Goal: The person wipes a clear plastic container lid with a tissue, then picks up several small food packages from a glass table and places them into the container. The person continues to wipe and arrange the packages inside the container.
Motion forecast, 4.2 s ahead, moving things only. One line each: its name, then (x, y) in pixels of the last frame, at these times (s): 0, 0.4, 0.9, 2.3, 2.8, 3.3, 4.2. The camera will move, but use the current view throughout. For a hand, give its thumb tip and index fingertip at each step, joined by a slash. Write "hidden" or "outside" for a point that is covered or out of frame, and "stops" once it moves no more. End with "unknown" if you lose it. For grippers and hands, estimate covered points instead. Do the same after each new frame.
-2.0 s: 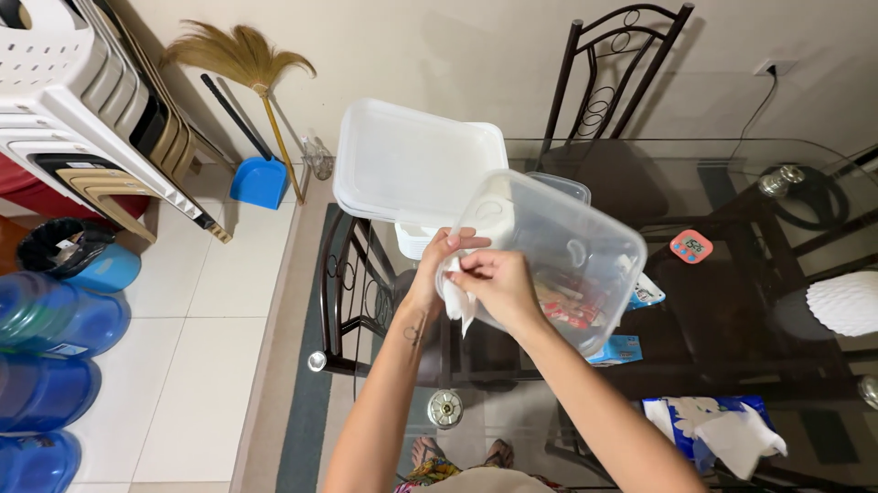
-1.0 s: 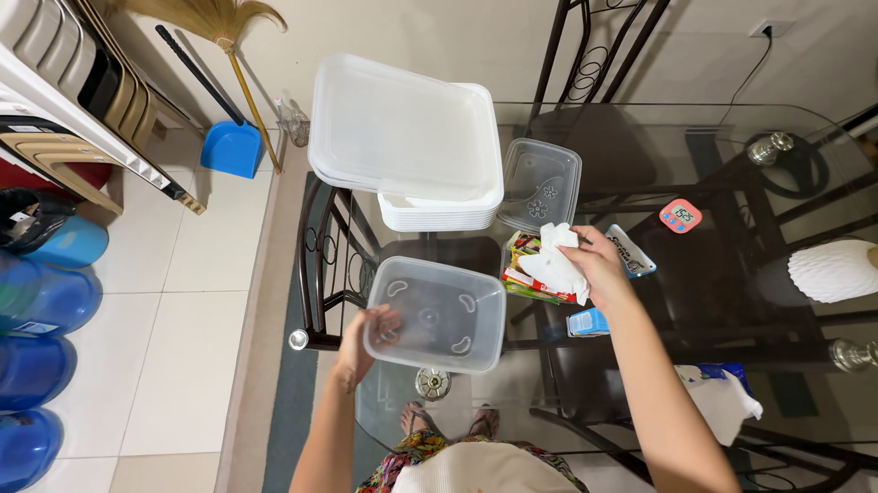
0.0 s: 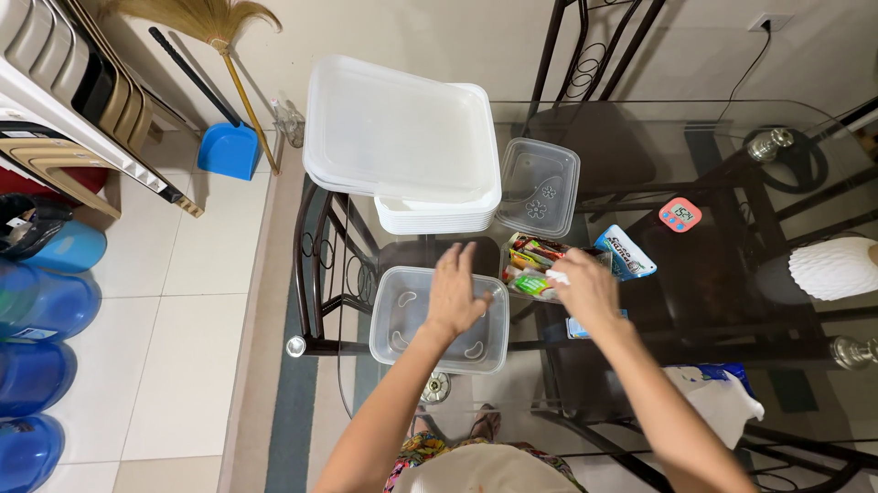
crumpled white tissue: (557, 278) (573, 226) (492, 246) (488, 277) (513, 225) (485, 255) (458, 266)
green and white food packet: (530, 282) (523, 268) (488, 274) (464, 223) (462, 258) (465, 247) (478, 252)
left hand: (490, 294)/(469, 239) (524, 274)/(534, 272) (461, 238)/(505, 253) (455, 234)/(480, 229) (431, 228)/(475, 221) (431, 231)/(478, 236) (441, 238)/(492, 239)
right hand: (549, 280)/(553, 269) (548, 222)/(554, 209) (500, 269)/(485, 240) (481, 272)/(482, 252) (485, 265)/(469, 241) (483, 282)/(466, 264) (479, 285)/(461, 265)

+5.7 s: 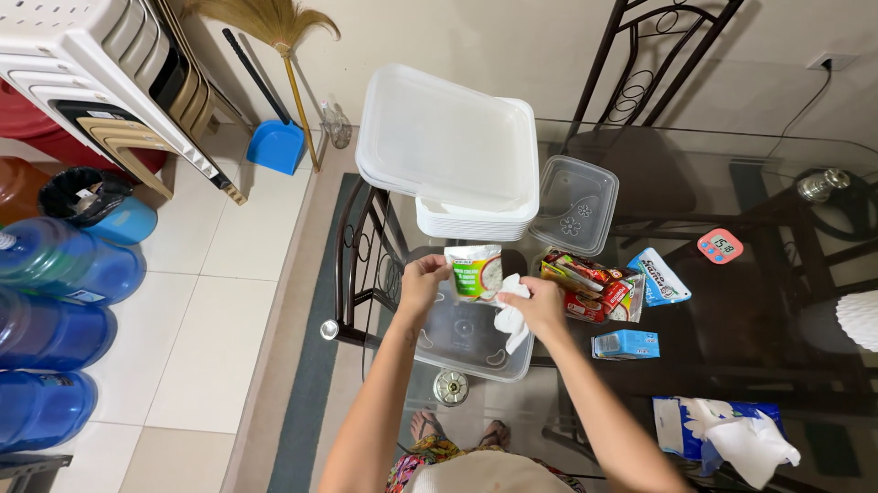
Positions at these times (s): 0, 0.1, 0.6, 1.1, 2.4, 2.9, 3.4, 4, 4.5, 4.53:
crumpled white tissue: (512, 310) (508, 313) (532, 324) (525, 316) (583, 287) (603, 272) (515, 242) (535, 242) (575, 276) (577, 276)
green and white food packet: (475, 273) (467, 281) (441, 283) (440, 293) (452, 302) stops
red Crispy Fry packet: (583, 304) (583, 304) (583, 304) (583, 304) (573, 288) (564, 305) (519, 245) (524, 264) stops
left hand: (449, 266)/(451, 268) (443, 273)/(443, 271) (427, 281)/(421, 280) (431, 283)/(433, 282) (507, 287)/(510, 271) (561, 301)/(566, 299) (494, 249)/(517, 248) (521, 263)/(534, 249) (505, 249)/(514, 251) (501, 247)/(496, 237)
right hand: (504, 298)/(511, 292) (496, 305)/(501, 301) (524, 322)/(534, 306) (515, 315)/(526, 300) (583, 293)/(585, 280) (579, 287)/(574, 278) (506, 287)/(505, 255) (535, 261)/(534, 232) (566, 263)/(567, 233) (564, 262)/(571, 233)

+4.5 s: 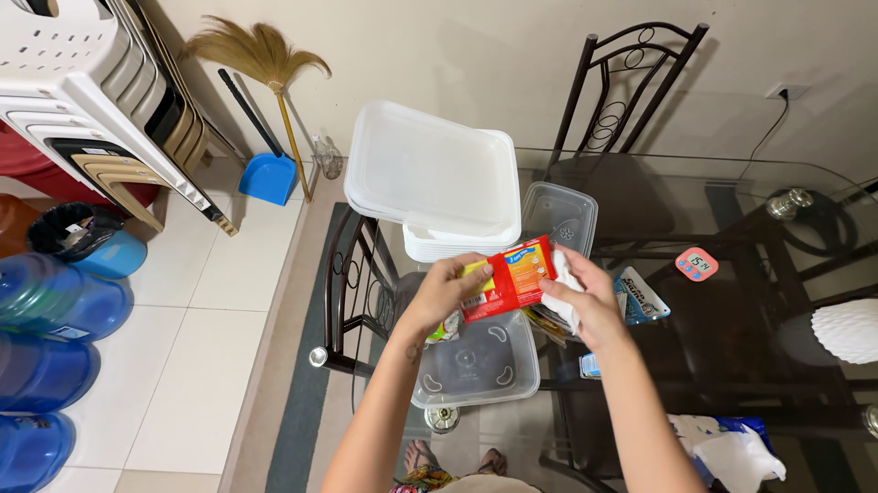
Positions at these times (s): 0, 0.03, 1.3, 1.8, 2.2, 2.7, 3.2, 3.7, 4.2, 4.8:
crumpled white tissue: (562, 290) (564, 290) (492, 275) (505, 255) (557, 292) (537, 304) (501, 255) (508, 250) (475, 270) (501, 284)
red Crispy Fry packet: (506, 278) (509, 275) (495, 289) (500, 289) (498, 287) (475, 259) (492, 266) (496, 265) (502, 257) (498, 265)
left hand: (493, 266)/(503, 268) (490, 264)/(486, 255) (464, 260)/(506, 269) (460, 262)/(510, 267) (453, 242)/(514, 255) (481, 276)/(490, 260) (465, 275)/(495, 263) (465, 275)/(498, 267) (459, 262)/(495, 265) (468, 257)/(505, 262)
right hand: (553, 278)/(553, 249) (551, 277)/(556, 249) (499, 308)/(485, 298) (516, 294)/(503, 285) (537, 274)/(529, 254) (517, 297)/(529, 284) (513, 283)/(501, 259) (519, 293)/(498, 268) (493, 296)/(474, 278) (508, 320)/(496, 287)

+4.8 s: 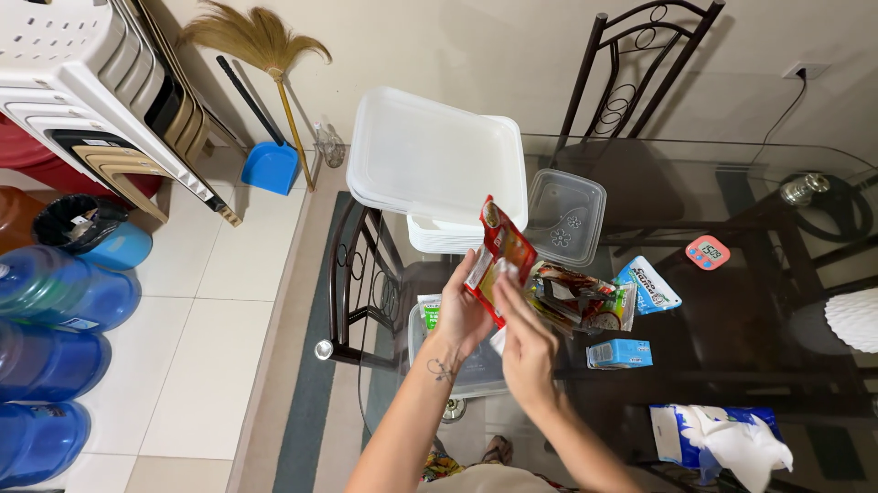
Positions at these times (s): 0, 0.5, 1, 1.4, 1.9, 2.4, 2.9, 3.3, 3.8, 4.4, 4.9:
crumpled white tissue: (503, 281) (529, 340) (590, 297) (582, 267) (530, 271) (528, 279) (497, 297) (508, 304) (494, 328) (534, 328) (575, 289)
red Crispy Fry packet: (501, 260) (507, 272) (511, 297) (517, 295) (497, 288) (499, 290) (500, 284) (464, 308) (457, 322) (466, 323) (444, 320)
left hand: (469, 252)/(508, 257) (469, 266)/(477, 244) (475, 267)/(511, 256) (492, 267)/(523, 251) (478, 269)/(504, 257) (483, 266)/(507, 255) (481, 256)/(509, 258) (446, 282)/(470, 279) (431, 320)/(433, 313) (449, 308)/(451, 290) (512, 321)/(522, 306)
right hand: (511, 317)/(498, 284) (537, 300)/(539, 274) (593, 275)/(596, 263) (596, 273)/(616, 247) (531, 287)/(529, 266) (529, 290)/(531, 271) (501, 308)/(502, 289) (504, 314)/(498, 283) (486, 327)/(492, 319) (537, 320)/(532, 310) (566, 300)/(572, 298)

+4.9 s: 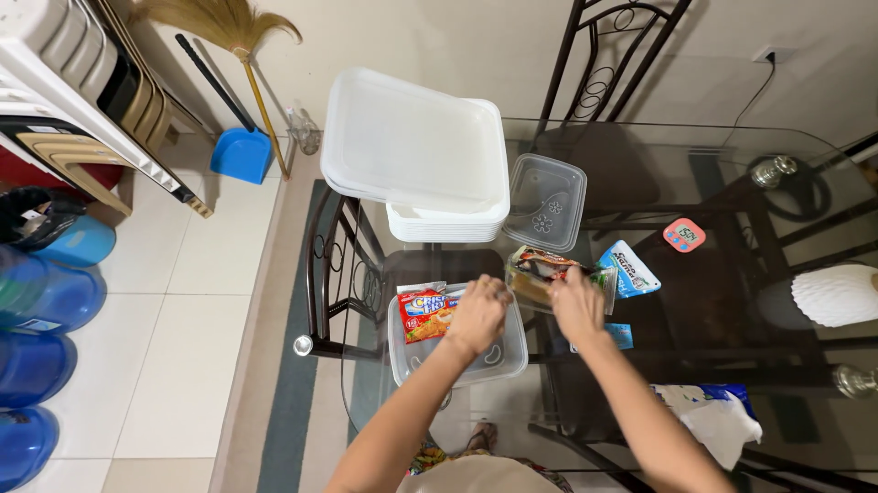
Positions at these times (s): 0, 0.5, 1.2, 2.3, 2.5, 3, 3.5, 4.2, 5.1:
crumpled white tissue: (560, 279) (573, 266) (572, 260) (490, 231) (478, 267) (465, 285) (463, 254) (476, 271) (517, 254)
clear packet of orange powder: (532, 288) (549, 289) (547, 282) (467, 262) (449, 261) (463, 247) (474, 262) (460, 255) (478, 241)
bunch of assorted food packets: (560, 278) (558, 257) (557, 248) (569, 283) stops
left hand: (497, 314)/(507, 299) (547, 346)/(541, 306) (555, 350)/(545, 314) (460, 254)/(484, 243) (429, 255)/(450, 232) (439, 254)/(464, 231) (449, 257)/(476, 233) (423, 242)/(447, 210) (442, 247)/(457, 248)
right hand: (551, 291)/(557, 289) (564, 277)/(579, 255) (567, 270)/(572, 254) (475, 242)/(504, 217) (468, 277)/(487, 240) (482, 299)/(484, 273) (480, 275)/(472, 248) (487, 280)/(479, 252) (516, 260)/(519, 240)

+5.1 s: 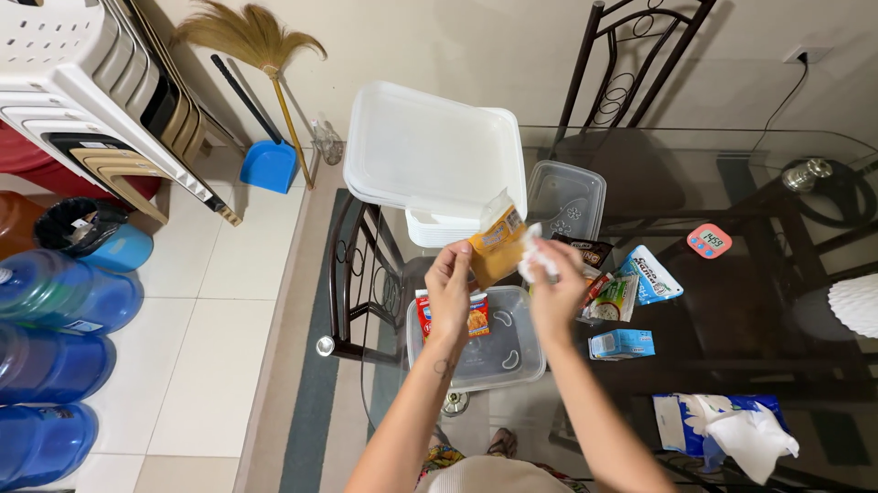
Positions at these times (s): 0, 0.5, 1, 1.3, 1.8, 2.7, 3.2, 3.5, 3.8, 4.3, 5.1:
crumpled white tissue: (535, 256) (502, 283) (493, 265) (517, 251) (488, 254) (510, 261) (523, 252) (486, 275) (547, 284) (502, 325) (549, 282)
clear packet of orange powder: (497, 244) (508, 253) (504, 249) (500, 266) (503, 254) (485, 264) (496, 267) (478, 254) (518, 251) (473, 325) (451, 329)
left hand: (462, 250)/(476, 251) (479, 244)/(509, 248) (475, 248)/(505, 251) (476, 255)/(498, 238) (466, 249)/(501, 234) (447, 243)/(468, 218) (462, 246)/(481, 220) (454, 241)/(455, 219) (492, 252)/(459, 229) (455, 322)/(446, 316) (435, 307)/(430, 293)
right hand: (534, 262)/(536, 243) (502, 293)/(503, 272) (508, 280)/(503, 260) (522, 265)/(516, 239) (506, 264)/(497, 241) (518, 279)/(510, 254) (529, 266)/(524, 240) (493, 307)/(492, 276) (534, 278)/(531, 268) (493, 328)/(498, 328) (537, 289)/(544, 277)

